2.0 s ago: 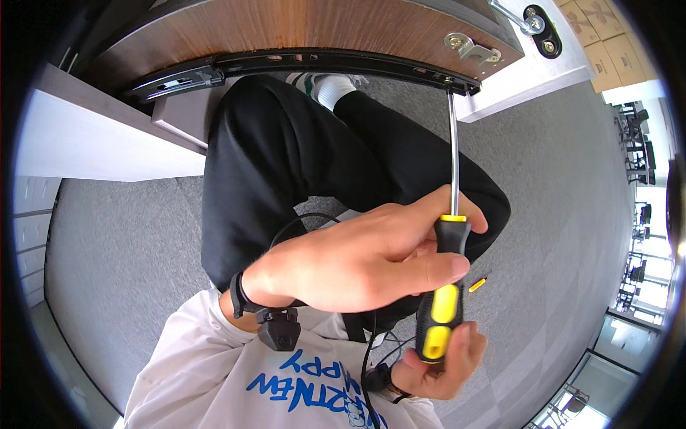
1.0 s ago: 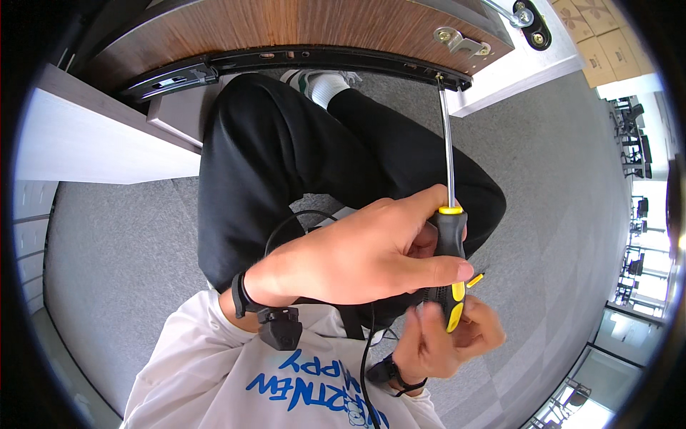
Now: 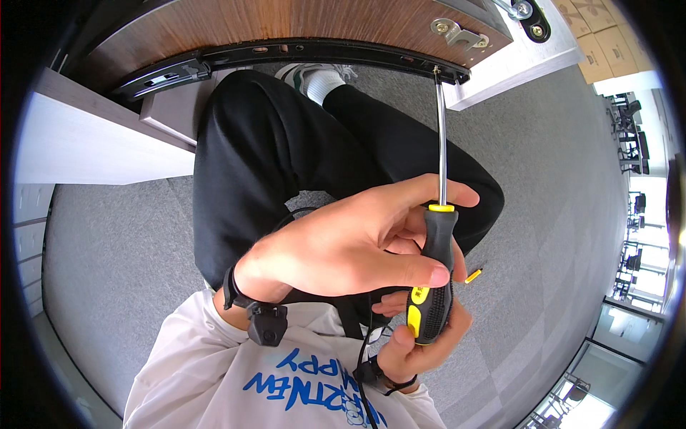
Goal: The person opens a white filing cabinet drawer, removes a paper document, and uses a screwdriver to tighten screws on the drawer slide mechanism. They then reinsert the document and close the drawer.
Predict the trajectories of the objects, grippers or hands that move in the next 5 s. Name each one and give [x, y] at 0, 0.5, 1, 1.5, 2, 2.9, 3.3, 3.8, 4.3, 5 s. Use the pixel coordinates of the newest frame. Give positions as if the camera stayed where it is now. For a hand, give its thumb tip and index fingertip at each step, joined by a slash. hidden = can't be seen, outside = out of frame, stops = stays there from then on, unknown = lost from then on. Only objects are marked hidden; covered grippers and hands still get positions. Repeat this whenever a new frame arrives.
black and yellow screwdriver: [441, 223] [444, 223] [442, 222] [445, 223] [448, 224] [445, 228] [448, 229] [484, 256] [472, 255] [459, 253]
left hand: [458, 280]/[464, 203] [429, 295]/[454, 201] [439, 289]/[460, 192] [436, 291]/[458, 207] [436, 283]/[469, 210] [445, 282]/[471, 196] [452, 270]/[466, 206] [432, 78]/[445, 109] [430, 71]/[442, 90] [418, 94]/[445, 83]
right hand: [371, 329]/[439, 282] [401, 338]/[467, 290] [380, 317]/[444, 303] [396, 292]/[449, 282] [399, 322]/[448, 285] [370, 308]/[465, 297] [396, 300]/[461, 282] [436, 328]/[495, 316] [443, 321]/[485, 306] [435, 316]/[477, 299]

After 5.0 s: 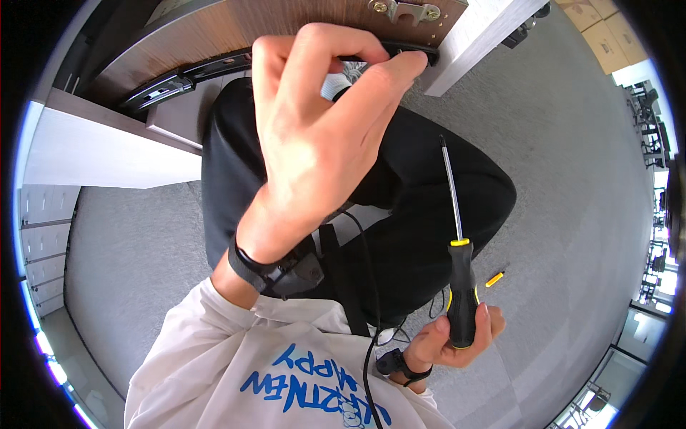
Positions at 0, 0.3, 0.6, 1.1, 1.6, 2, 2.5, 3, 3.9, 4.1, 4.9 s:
black and yellow screwdriver: [461, 253] [457, 251] [458, 248] [459, 248] [470, 250] [462, 252] [460, 253] [460, 255] [557, 246] [515, 246] hidden
small brass screw: [399, 53] hidden hidden hidden hidden hidden hidden [394, 116] [368, 144] [363, 150] hidden
left hand: [392, 82]/[412, 65] [372, 75]/[397, 65] [369, 68]/[394, 56] [381, 59]/[394, 51] [401, 87]/[418, 71] [406, 86]/[424, 59] [412, 76]/[405, 63] [389, 121]/[373, 108] [347, 157]/[349, 144] [355, 150]/[357, 140] unknown
right hand: [433, 320]/[480, 304] [437, 315]/[478, 297] [440, 314]/[476, 294] [442, 312]/[476, 297] [462, 317]/[493, 300] [452, 318]/[484, 299] [451, 320]/[484, 301] [450, 323]/[485, 300] [548, 294]/[543, 279] [512, 273]/[505, 266] [467, 251]/[469, 254]

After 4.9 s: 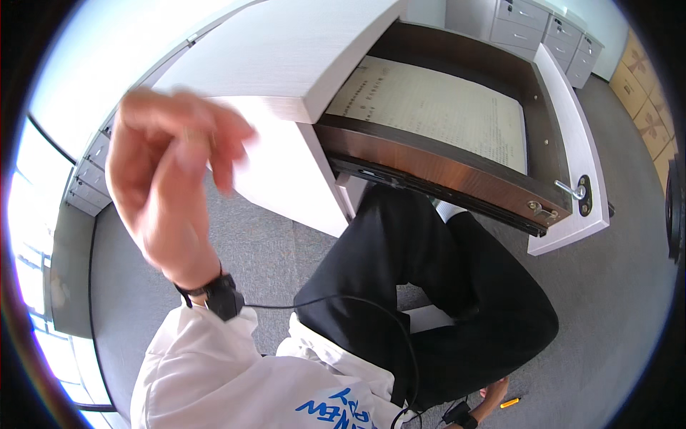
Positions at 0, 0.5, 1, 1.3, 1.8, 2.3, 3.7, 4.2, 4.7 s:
small brass screw: [191, 135] [253, 49] [259, 41] stops
wooden drawer with white front: [456, 139] [456, 139] [456, 139] [456, 139] [454, 131] [459, 145] [438, 217] [423, 203] [391, 166]
white filing cabinet: [289, 107] [289, 107] [289, 107] [289, 107] [287, 96] [284, 74] [389, 27] [412, 21] [425, 5]
left hand: [186, 148]/[208, 136] [250, 54]/[250, 52] [197, 71]/[206, 56] [170, 110]/[153, 88] [164, 109]/[155, 92] [177, 93]/[170, 78] [220, 99]/[239, 69] [232, 77]/[262, 51] [197, 76]/[219, 56]
right hand: [496, 374]/[496, 377] [494, 386]/[502, 381] [541, 372]/[543, 370] [612, 327]/[620, 293] [576, 216]/[602, 176] [566, 258]/[605, 208] [621, 250]/[615, 221] [582, 296]/[590, 275] [493, 312]/[531, 286]

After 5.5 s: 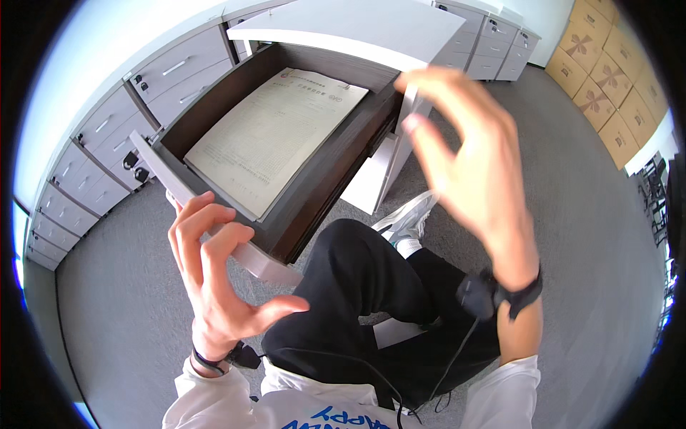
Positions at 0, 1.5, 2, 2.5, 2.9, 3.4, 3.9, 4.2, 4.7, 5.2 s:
wooden drawer with white front: [273, 156] [280, 112] [305, 79] [311, 76] [318, 70] [347, 79] [328, 62] [336, 59] [336, 35] hidden
white filing cabinet: [370, 54] [409, 125] [416, 106] [424, 101] [429, 100] [433, 110] [428, 99] [430, 106] [435, 108] [443, 101]
left hand: [314, 290]/[245, 235] [206, 131]/[197, 115] [277, 90]/[270, 54] [294, 90]/[288, 54] [306, 79]/[300, 45] [346, 71]/[324, 40] [323, 79]/[304, 67] [360, 79]/[327, 31] [384, 56]/[362, 24] [401, 69]/[383, 31]
right hand: [416, 132]/[407, 94] [401, 66]/[408, 42] [503, 81]/[486, 43] [521, 72]/[515, 47] [534, 80]/[528, 57] [535, 78]/[527, 55] [514, 85]/[511, 52] [522, 95]/[511, 54] [524, 96]/[513, 59] [541, 75]/[542, 77]

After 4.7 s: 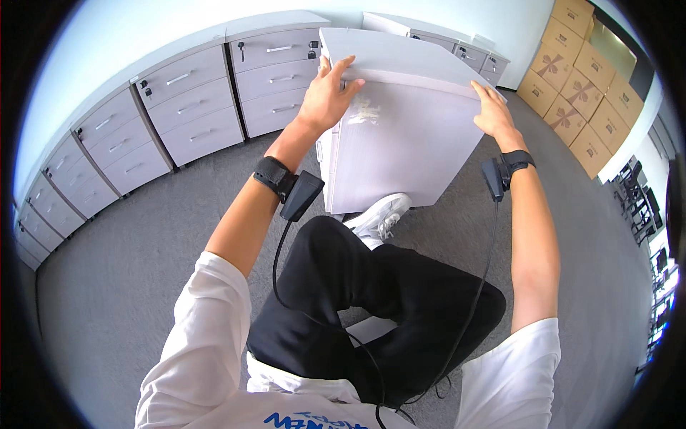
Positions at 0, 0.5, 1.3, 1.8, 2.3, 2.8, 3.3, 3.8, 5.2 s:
wooden drawer with white front: [325, 64] hidden hidden hidden hidden hidden hidden [405, 110] [302, 93]
white filing cabinet: [402, 127] [410, 121] [443, 132] [457, 138] [459, 141] [463, 147] [466, 147] [466, 143] [457, 160]
left hand: [362, 84]/[346, 56] [375, 94]/[362, 62] [406, 87]/[407, 61] [400, 87]/[418, 64] [394, 94]/[417, 68] [394, 103]/[412, 70] [395, 112]/[419, 80] [383, 106]/[397, 87] [265, 115]/[283, 117]
right hand: [483, 114]/[474, 82] [501, 95]/[503, 97] [528, 109]/[529, 109] [543, 119]/[543, 122] [551, 127]/[550, 132] [563, 137]/[563, 143] [570, 146]/[568, 151] [575, 154]/[574, 156] [480, 363]/[487, 359]

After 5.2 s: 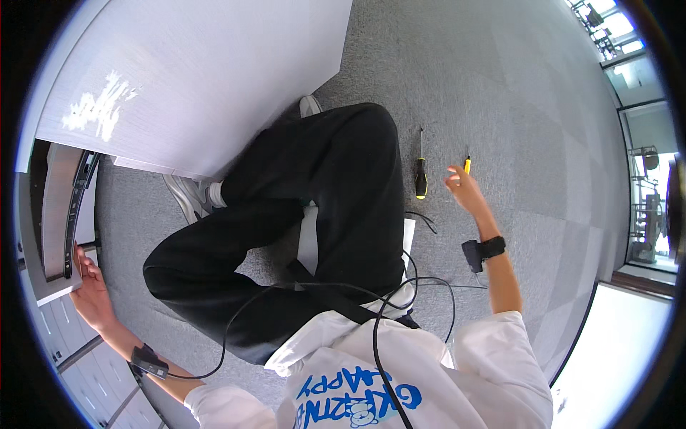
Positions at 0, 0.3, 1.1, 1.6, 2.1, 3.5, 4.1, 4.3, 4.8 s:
black and yellow screwdriver: [421, 165] [426, 168] outside outside outside [240, 296] [232, 309] [222, 315] [225, 314]
wooden drawer with white front: [54, 214] [71, 187] [67, 163] [73, 165] [84, 178] [97, 256] stops
white filing cabinet: [188, 80] [188, 80] [185, 25] [140, 61] [150, 60] [124, 171] stops
left hand: [70, 275]/[73, 246] [84, 275]/[88, 270] [83, 254]/[87, 253] [90, 267]/[95, 264] [112, 279]/[125, 270] [130, 326]/[148, 307] [138, 338]/[174, 303] [163, 358]/[200, 293] [158, 338]/[190, 300]
right hand: [444, 181]/[448, 169] [417, 173]/[429, 158] [340, 18]/outside [310, 7]/outside outside [245, 344]/[230, 301] [244, 330]/[200, 320] [249, 344]/[205, 323] [299, 378]/[267, 351]

